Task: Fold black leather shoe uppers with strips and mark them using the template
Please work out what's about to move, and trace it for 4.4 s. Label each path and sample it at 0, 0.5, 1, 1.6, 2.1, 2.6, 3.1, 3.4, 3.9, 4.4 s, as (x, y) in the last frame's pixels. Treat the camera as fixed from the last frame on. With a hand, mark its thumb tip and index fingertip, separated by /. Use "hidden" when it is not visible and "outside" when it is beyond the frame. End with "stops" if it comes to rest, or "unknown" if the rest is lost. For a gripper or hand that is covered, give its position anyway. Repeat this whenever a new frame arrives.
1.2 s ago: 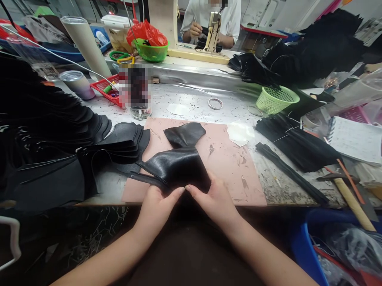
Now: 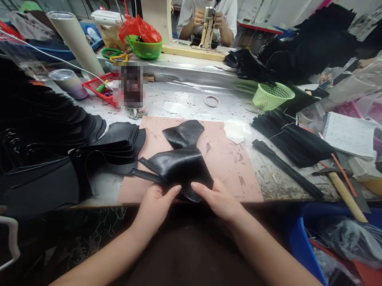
black leather shoe upper: (180, 156) (180, 156) (180, 156) (180, 157) (181, 158) (181, 157) (180, 155) (177, 156) (184, 149) (187, 150)
black zipper strip: (150, 177) (150, 177) (151, 178) (152, 180) (154, 181) (155, 178) (155, 182) (156, 185) (176, 184) (202, 181)
left hand: (183, 184)/(182, 176) (186, 186)/(181, 177) (187, 188)/(182, 175) (187, 188)/(182, 175) (191, 189)/(183, 172) (191, 187)/(185, 170) (187, 187)/(183, 172) (187, 186)/(181, 174) (185, 176)/(185, 182) (188, 213)/(202, 212)
right hand: (191, 182)/(189, 186) (192, 182)/(189, 180) (190, 181)/(187, 177) (190, 186)/(187, 182) (189, 185)/(188, 185) (191, 191)/(188, 186) (194, 194)/(195, 195) (194, 188)/(195, 193) (206, 177)/(207, 180) (273, 175)/(270, 168)

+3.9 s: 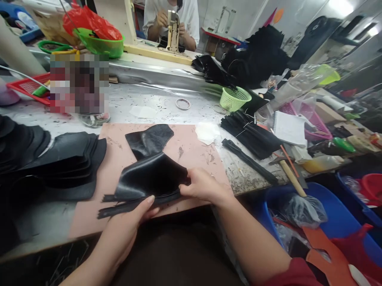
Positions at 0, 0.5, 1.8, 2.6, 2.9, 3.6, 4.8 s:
black leather shoe upper: (152, 163) (156, 163) (156, 162) (156, 162) (156, 163) (155, 162) (153, 201)
black zipper strip: (143, 205) (174, 194) (169, 195) (168, 195) (169, 196) (169, 195) hidden
thin white marking pen: (241, 169) hidden (198, 187) (197, 188) (197, 188) (196, 188) hidden
left hand: (155, 192)/(157, 198) (158, 237)/(175, 230) (174, 213)/(176, 208) (174, 214)/(176, 209) (174, 214)/(176, 210) (175, 213)/(176, 209) (127, 232)/(138, 217)
right hand: (179, 189)/(180, 191) (241, 173)/(238, 167) (185, 188)/(183, 193) stops

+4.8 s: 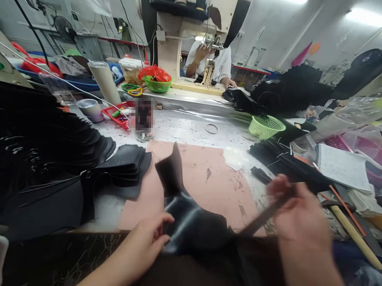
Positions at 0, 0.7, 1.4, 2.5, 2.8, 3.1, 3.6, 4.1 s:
black leather shoe upper: (186, 211) (165, 210) (175, 235) (179, 253) (180, 252) (178, 254) (179, 251) (180, 248)
black zipper strip: hidden (171, 150) (181, 187) (171, 197) (171, 198) (170, 198) (172, 199) (172, 194)
left hand: (163, 233)/(172, 222) (170, 184)/(168, 175) (169, 193)/(163, 189) (160, 203)/(164, 194) (160, 203)/(165, 195) (168, 206)/(168, 195) (168, 204)/(162, 189) (166, 204)/(173, 197)

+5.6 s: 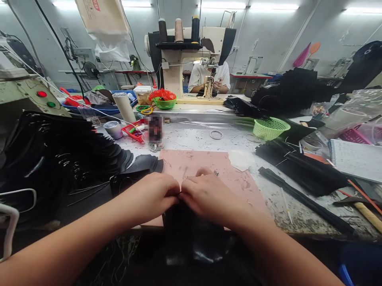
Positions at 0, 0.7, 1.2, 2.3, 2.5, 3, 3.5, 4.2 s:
black leather shoe upper: (191, 234) (191, 235) (193, 230) (191, 221) (190, 221) (188, 218) (186, 208) (186, 205)
black zipper strip: hidden (183, 197) (192, 192) (201, 182) (198, 177) (199, 175) (202, 171) (200, 167)
left hand: (175, 203)/(175, 204) (176, 197)/(186, 203) (181, 195)/(181, 201) (190, 185)/(192, 190) (194, 184)/(195, 187) (192, 183)/(194, 185) (193, 175)/(197, 178) (194, 174)/(196, 179)
right hand: (183, 195)/(186, 198) (189, 194)/(195, 200) (198, 196)/(195, 197) (198, 184)/(203, 192) (203, 180)/(211, 191) (200, 180)/(206, 192) (207, 175)/(210, 186) (202, 174)/(204, 180)

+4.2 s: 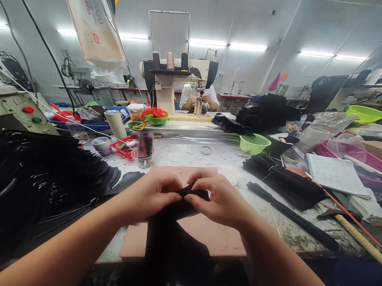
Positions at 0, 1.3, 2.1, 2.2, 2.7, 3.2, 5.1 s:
black leather shoe upper: (172, 232) (173, 232) (173, 234) (173, 234) (171, 232) (172, 237) (197, 129)
black zipper strip: (187, 189) (194, 175) (185, 183) (186, 184) (185, 182) (184, 184) (208, 160)
left hand: (181, 196)/(183, 202) (184, 183)/(189, 188) (181, 196)/(186, 201) (181, 197)/(185, 201) (184, 198)/(185, 198) (186, 199)/(182, 204) (105, 195)/(106, 186)
right hand: (189, 196)/(191, 203) (196, 188)/(189, 190) (192, 194)/(199, 203) (192, 195)/(200, 204) (192, 197)/(197, 204) (188, 200)/(190, 205) (190, 112)/(192, 111)

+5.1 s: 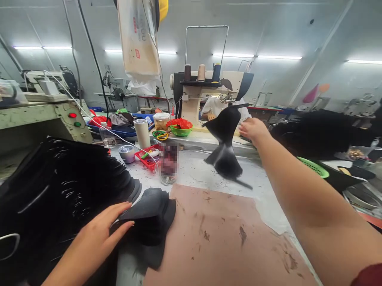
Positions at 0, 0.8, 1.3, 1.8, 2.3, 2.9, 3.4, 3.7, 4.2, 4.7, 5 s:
black zipper strip: (238, 181) (227, 154) (227, 154) (227, 154) (227, 154) (227, 154) hidden hidden hidden hidden hidden
black leather shoe upper: (140, 208) (196, 230) (238, 246) (244, 253) (244, 253) (244, 253) (255, 277) stops
translucent white template patch: (272, 214) (272, 214) (270, 204) (270, 200) (271, 201) (296, 191) (285, 216) (297, 219) (344, 240) (333, 248) (336, 253)
translucent white template patch: hidden hidden hidden hidden hidden hidden hidden (313, 220) (303, 208) (283, 211) (290, 214)
right hand: (230, 127)/(233, 126) (282, 214)/(272, 210) (288, 219)/(279, 217) (287, 219)/(284, 220) (286, 201)/(285, 203) (321, 194)/(321, 197) (310, 229)/(311, 236) (335, 230)/(338, 238) (379, 247)/(365, 243) outside (375, 266)/(369, 263)

